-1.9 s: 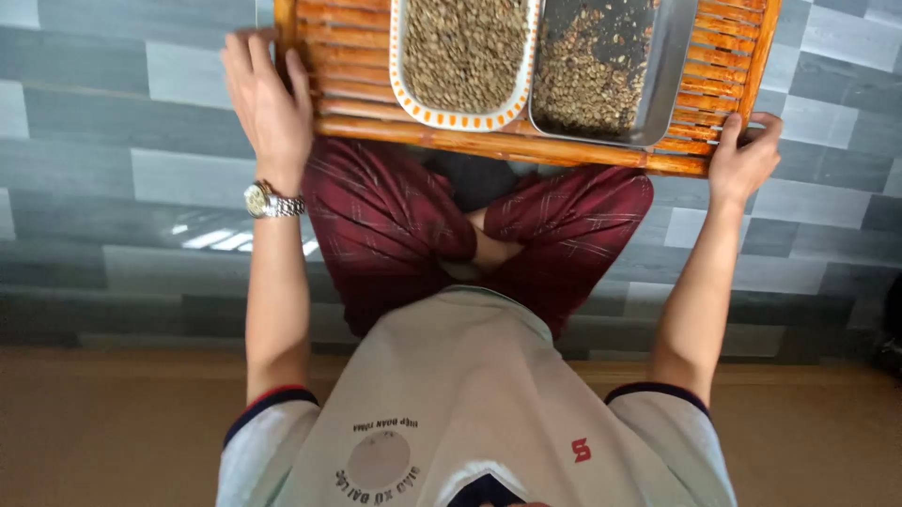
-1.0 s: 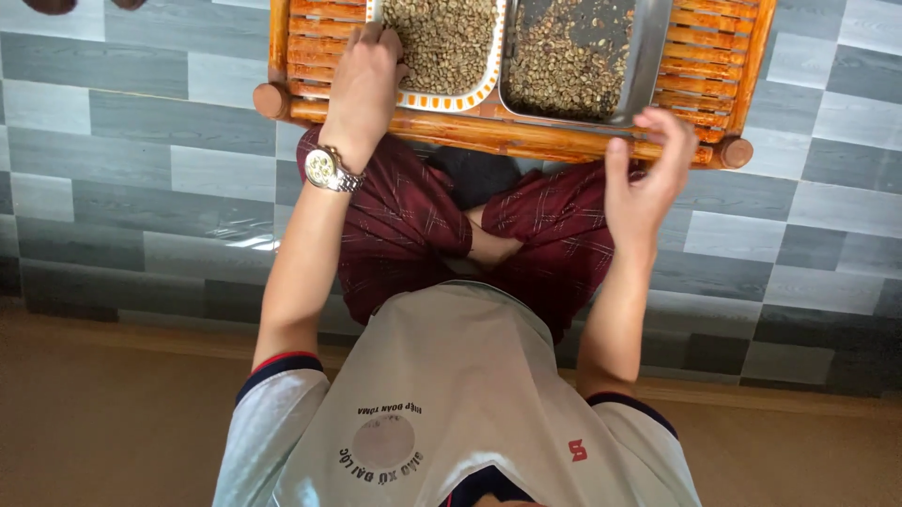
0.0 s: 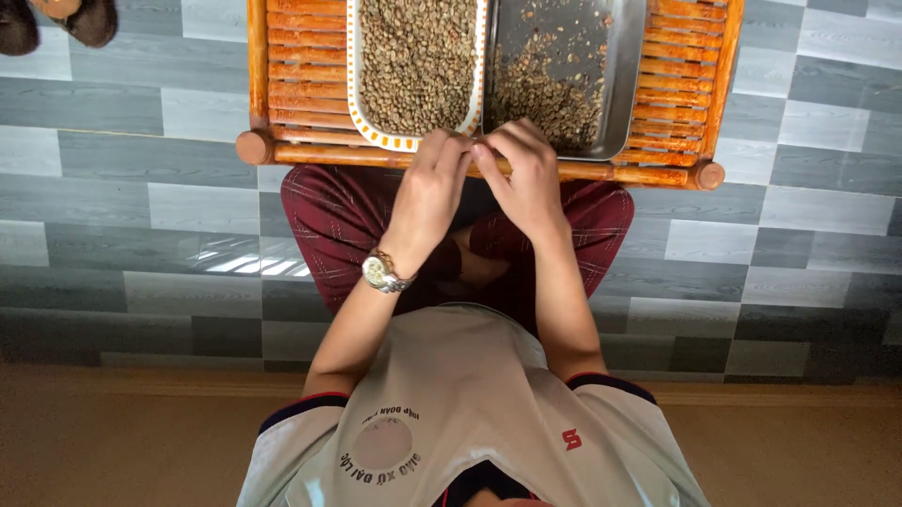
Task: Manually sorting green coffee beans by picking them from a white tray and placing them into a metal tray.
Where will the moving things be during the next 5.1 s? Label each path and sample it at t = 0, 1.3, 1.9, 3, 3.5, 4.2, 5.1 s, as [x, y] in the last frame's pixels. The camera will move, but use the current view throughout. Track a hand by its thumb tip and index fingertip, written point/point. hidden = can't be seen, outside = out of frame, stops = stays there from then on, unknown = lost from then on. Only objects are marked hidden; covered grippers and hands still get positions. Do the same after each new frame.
green coffee bean: hidden hidden hidden [431, 99] [427, 96] [557, 95] hidden
left hand: [470, 154]/[468, 147] [395, 63]/[387, 43] [382, 86]/[374, 71] [419, 104]/[417, 94] [420, 96]/[417, 94] [455, 104]/[448, 102] [429, 57]/[412, 50]
right hand: [474, 149]/[483, 151] [551, 131]/[557, 127] [545, 137]/[549, 130] [440, 107]/[443, 90] [437, 99]/[439, 94] [556, 102]/[564, 98] [495, 71]/[499, 58]

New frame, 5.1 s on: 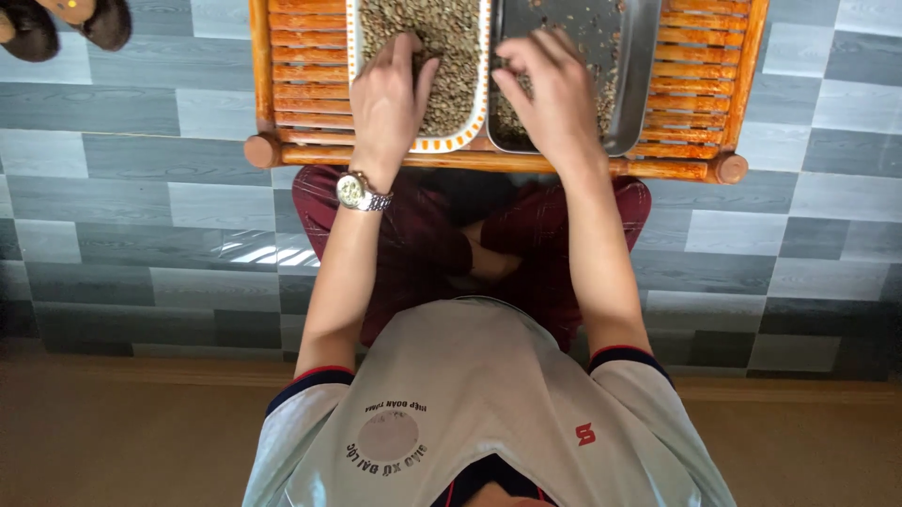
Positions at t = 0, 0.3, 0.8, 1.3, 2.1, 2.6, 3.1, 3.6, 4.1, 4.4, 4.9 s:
green coffee bean: hidden hidden [419, 20] [448, 28] hidden hidden hidden hidden hidden hidden hidden
green coffee bean: hidden hidden hidden hidden hidden [425, 35] [433, 43] [559, 99] hidden hidden hidden
left hand: [429, 57]/[412, 51] [425, 57]/[412, 52] [426, 56]/[413, 44] [426, 55]/[414, 49] [414, 61]/[411, 26] [410, 54]/[401, 28] [417, 56]/[402, 35] [418, 53]/[411, 42] [413, 51]/[418, 43] [399, 60]/[402, 23] [398, 60]/[402, 34]
right hand: [497, 69]/[500, 56] [446, 31]/[438, 8] [425, 26]/[422, 16] [449, 26]/[447, 28] [463, 57]/[460, 38] [438, 40]/[431, 28] [437, 42]/[439, 42] [563, 102]/[565, 92] [513, 84]/[516, 70] [428, 60]/[428, 36] [425, 51]/[420, 45]

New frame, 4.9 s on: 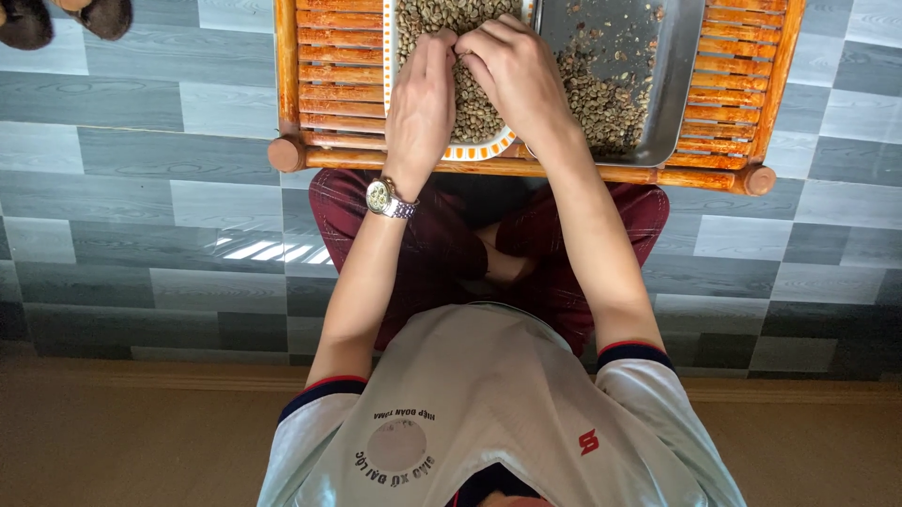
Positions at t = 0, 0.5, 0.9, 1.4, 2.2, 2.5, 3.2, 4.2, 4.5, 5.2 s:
green coffee bean: [457, 52] [535, 74] [601, 96] hidden hidden hidden hidden hidden hidden hidden
left hand: [441, 64]/[449, 38] [450, 64]/[455, 46] [462, 64]/[465, 49] [447, 23]/[447, 3] [468, 52]/[480, 37] [474, 102]/[488, 80] [472, 105]/[467, 84] [423, 305]/[433, 289] [555, 368]/[560, 360] [558, 189]/[561, 182]
right hand: [468, 55]/[464, 49] [536, 78]/[538, 73] [602, 102]/[606, 93] [599, 103]/[599, 100] [597, 103]/[601, 102] [595, 103]/[599, 96] [506, 99]/[509, 85] [454, 297]/[452, 291] [580, 369]/[581, 366] [628, 201]/[631, 194]

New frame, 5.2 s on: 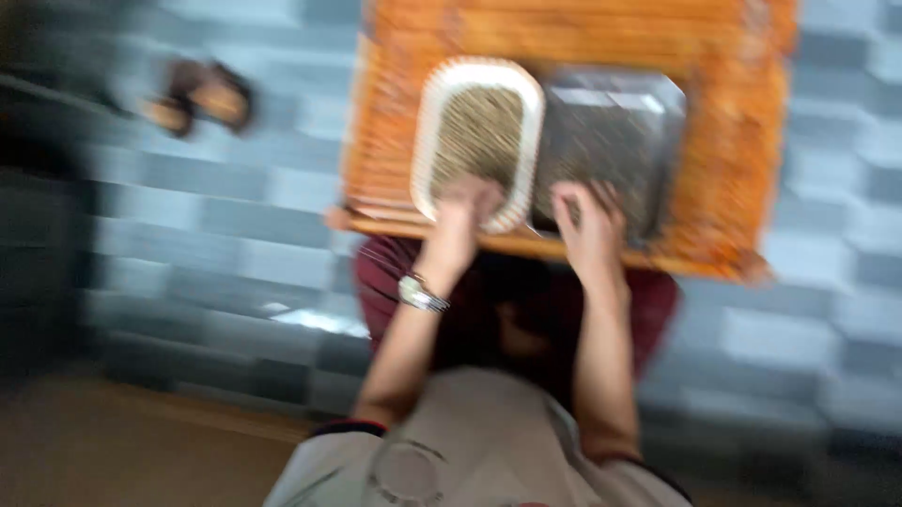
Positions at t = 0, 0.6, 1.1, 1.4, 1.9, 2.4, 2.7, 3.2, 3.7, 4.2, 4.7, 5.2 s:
left hand: [493, 198]/[497, 192] [486, 167]/[486, 157] [492, 154]/[493, 141] [498, 154]/[493, 132] [385, 107]/[379, 92] [384, 109]/[383, 98] [379, 105]/[383, 102] [414, 168]/[414, 155] [380, 138]/[378, 144] [363, 114]/[352, 108] stops
right hand: [559, 202]/[558, 195] [512, 149]/[513, 139] [511, 150]/[513, 143] [505, 149]/[506, 142] [493, 151]/[495, 146] [489, 154]/[492, 150] [488, 153]/[489, 150] [416, 163]/[425, 159] [450, 141]/[449, 139] [423, 142]/[423, 130] [395, 126]/[383, 109] [382, 122]/[380, 120]

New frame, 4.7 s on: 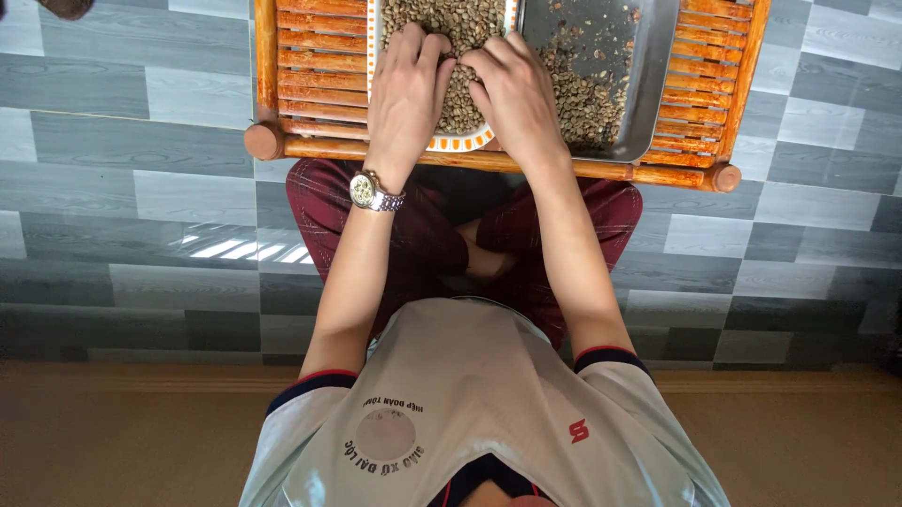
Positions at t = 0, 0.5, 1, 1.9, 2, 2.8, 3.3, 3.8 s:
green coffee bean: hidden [464, 70] [488, 71] [574, 75] hidden hidden hidden hidden
left hand: [449, 57]/[442, 48] [450, 60]/[446, 50] [453, 62]/[449, 54] [457, 61]/[451, 54] [454, 61]/[450, 55] [451, 60]/[448, 52] [459, 57]/[455, 52] [459, 61]/[461, 53]
right hand: [476, 82]/[468, 60] [471, 76]/[471, 73] [491, 76]/[491, 72] [579, 77]/[576, 73] [551, 70]/[549, 79] [492, 72]/[496, 59] [495, 57]/[491, 55] [510, 67]/[513, 68]

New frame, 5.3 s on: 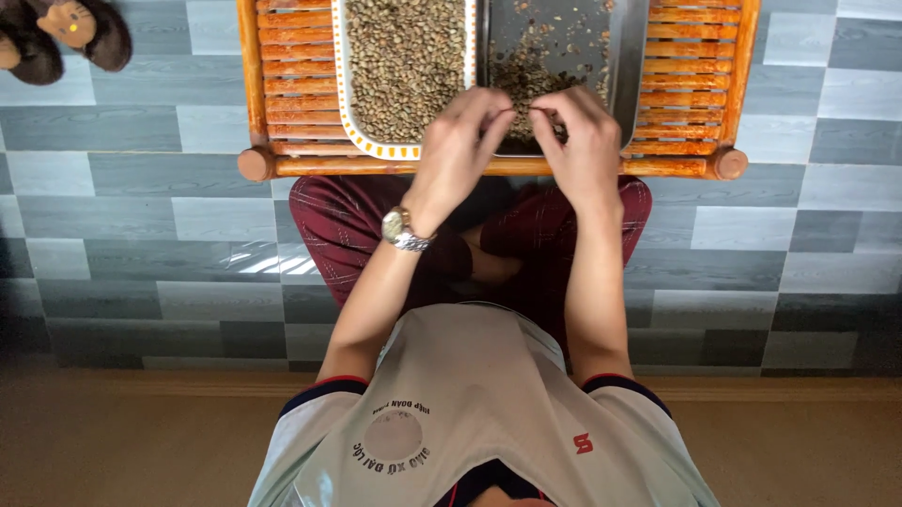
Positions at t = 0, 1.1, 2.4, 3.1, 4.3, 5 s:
left hand: [508, 115]/[509, 109] [398, 75]/[384, 59] [390, 75]/[388, 63] [395, 74]/[396, 67] [399, 86]/[397, 73] [507, 112]/[506, 110]
right hand: [536, 111]/[537, 107] [421, 50]/[417, 38] [418, 52]/[414, 55] [532, 99]/[530, 87] [464, 75]/[467, 77] [530, 110]/[534, 111]

